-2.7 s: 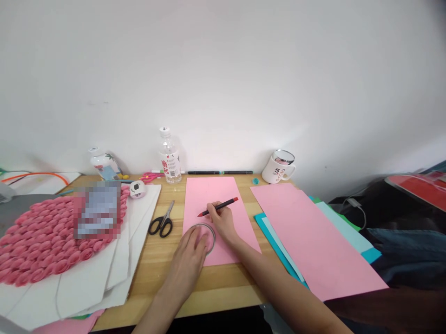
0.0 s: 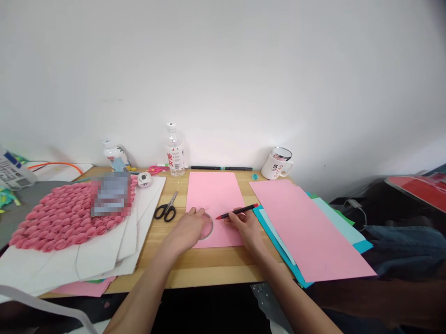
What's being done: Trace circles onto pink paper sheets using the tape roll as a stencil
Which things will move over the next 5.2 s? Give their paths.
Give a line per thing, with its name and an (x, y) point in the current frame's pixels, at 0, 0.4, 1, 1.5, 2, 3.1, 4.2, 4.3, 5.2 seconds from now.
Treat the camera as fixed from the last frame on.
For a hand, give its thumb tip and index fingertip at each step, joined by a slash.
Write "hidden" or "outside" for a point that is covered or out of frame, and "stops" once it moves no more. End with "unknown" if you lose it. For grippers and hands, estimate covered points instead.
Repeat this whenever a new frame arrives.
black and red pen: (237, 212) (234, 216) (232, 254) (223, 265) (230, 256) (203, 269) (179, 208) (175, 214) (193, 195)
right hand: (229, 212)/(233, 212) (224, 215)/(228, 219) (218, 246)/(214, 241) (208, 258)/(204, 252) (216, 249)/(210, 245) (200, 259)/(190, 247) (177, 218)/(175, 216) (176, 224)/(175, 224) (192, 200)/(195, 200)

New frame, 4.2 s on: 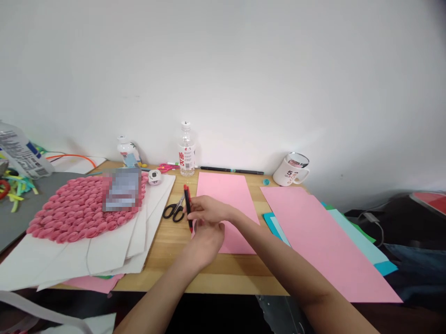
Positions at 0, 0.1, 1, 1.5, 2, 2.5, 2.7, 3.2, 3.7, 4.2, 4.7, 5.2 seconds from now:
thin white tape roll: hidden hidden (209, 228) (211, 227) (210, 227) (237, 227) (238, 225) (243, 225) stops
black and red pen: (189, 209) (185, 214) (202, 195) (244, 202) (268, 224) (268, 226) (269, 227) (282, 208) (248, 194) (239, 195) (262, 202) (270, 207)
left hand: (209, 235)/(218, 230) (211, 237)/(219, 228) (209, 235)/(217, 228) (204, 233)/(216, 238) (213, 240)/(214, 242) (237, 240)/(239, 240) (237, 241)/(240, 240) (243, 233)/(250, 228) (243, 236)/(255, 229) (244, 237)/(255, 229) (243, 235)/(253, 232) (244, 231)/(252, 231)
right hand: (187, 218)/(185, 216) (186, 225)/(184, 224) (201, 201)/(204, 201) (238, 202)/(242, 207) (264, 223)/(261, 229) (266, 223)/(263, 231) (266, 224)/(263, 231) (278, 206)/(274, 212) (243, 195)/(245, 197) (235, 199)/(239, 201) (255, 204)/(260, 207) (262, 209)/(269, 204)

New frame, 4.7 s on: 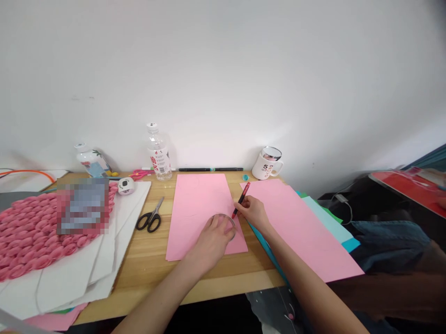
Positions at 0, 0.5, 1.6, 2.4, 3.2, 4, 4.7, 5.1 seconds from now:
black and red pen: (241, 200) (248, 205) (263, 263) (229, 278) (239, 276) (202, 209) (199, 205) (223, 194)
right hand: (235, 204)/(240, 206) (240, 208)/(247, 202) (248, 254)/(245, 249) (232, 263)/(223, 258) (230, 267)/(221, 255) (203, 217)/(203, 214) (202, 211)/(201, 208) (222, 200)/(225, 198)

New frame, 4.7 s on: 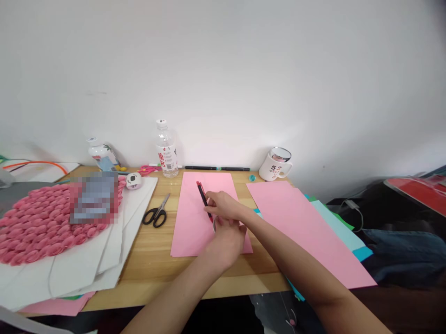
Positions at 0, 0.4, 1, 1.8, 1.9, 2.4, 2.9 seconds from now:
thin white tape roll: (226, 229) (227, 226) (228, 227) (157, 199) (158, 199) (158, 199) (155, 201)
black and red pen: (205, 202) (229, 193) (277, 230) (233, 250) (233, 250) (218, 256) (216, 257)
left hand: (230, 240)/(238, 230) (232, 241)/(237, 231) (227, 238)/(231, 247) (162, 204)/(161, 207) (162, 204)/(161, 208) (160, 205)/(160, 209) (160, 206)/(160, 211)
right hand: (208, 209)/(207, 206) (227, 199)/(231, 197) (262, 215)/(258, 213) (233, 248)/(224, 247) (231, 248)/(222, 247) (220, 248)/(213, 256) (219, 248)/(207, 251)

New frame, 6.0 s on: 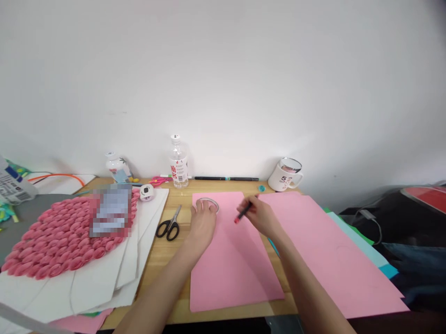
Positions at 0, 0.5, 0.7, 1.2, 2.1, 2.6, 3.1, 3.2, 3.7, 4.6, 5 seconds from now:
black and red pen: (246, 210) (215, 196) (216, 197) (216, 198) (231, 191) (230, 187) (230, 189) (230, 188) (226, 188) (211, 181) (204, 182)
left hand: (205, 216)/(212, 214) (205, 214)/(211, 205) (205, 215)/(211, 205) (211, 225)/(213, 212) (209, 210)/(213, 200) stops
right hand: (240, 208)/(242, 210) (215, 198)/(213, 196) (214, 197)/(213, 196) (213, 195)/(215, 198) (224, 183)/(220, 186) (224, 182)/(220, 189) (224, 183)/(223, 190) (225, 183)/(223, 190) (220, 184)/(220, 190) (205, 178)/(207, 182) (197, 182)/(201, 185)

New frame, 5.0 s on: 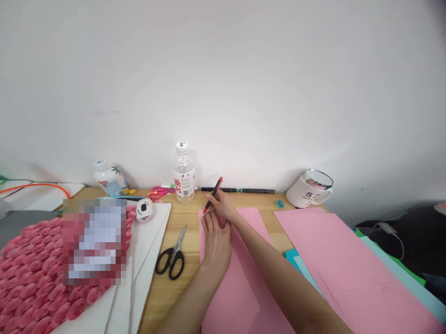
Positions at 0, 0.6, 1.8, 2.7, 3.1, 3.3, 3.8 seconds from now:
black and red pen: (213, 195) (224, 193) (249, 213) (254, 227) (252, 232) (250, 240) (233, 266)
left hand: (221, 231)/(227, 216) (220, 231)/(227, 220) (226, 224)/(225, 220) (223, 224)/(224, 220) (222, 228)/(224, 219) (221, 230)/(224, 220) (218, 231)/(222, 219)
right hand: (206, 195)/(210, 198) (217, 193)/(222, 197) (242, 213)/(249, 210) (246, 225)/(241, 225) (245, 232)/(240, 228) (244, 239)/(238, 236) (224, 260)/(216, 255)

